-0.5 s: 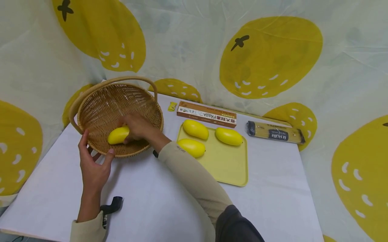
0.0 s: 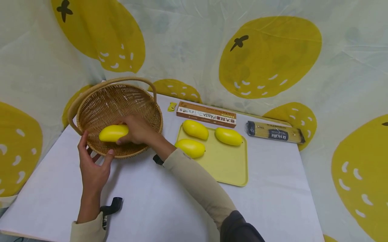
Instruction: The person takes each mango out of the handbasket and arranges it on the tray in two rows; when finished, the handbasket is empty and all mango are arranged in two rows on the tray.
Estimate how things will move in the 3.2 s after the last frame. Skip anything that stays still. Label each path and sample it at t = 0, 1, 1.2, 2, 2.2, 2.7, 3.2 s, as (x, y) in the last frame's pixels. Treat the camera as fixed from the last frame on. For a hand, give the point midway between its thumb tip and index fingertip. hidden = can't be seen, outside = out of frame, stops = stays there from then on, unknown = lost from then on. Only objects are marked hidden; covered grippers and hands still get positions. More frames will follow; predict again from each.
yellow mango: (114, 133) (125, 129) (129, 129) (159, 132) (168, 135) (187, 139) (211, 143)
right hand: (117, 135) (126, 130) (130, 130) (161, 133) (170, 135) (190, 140) (215, 142)

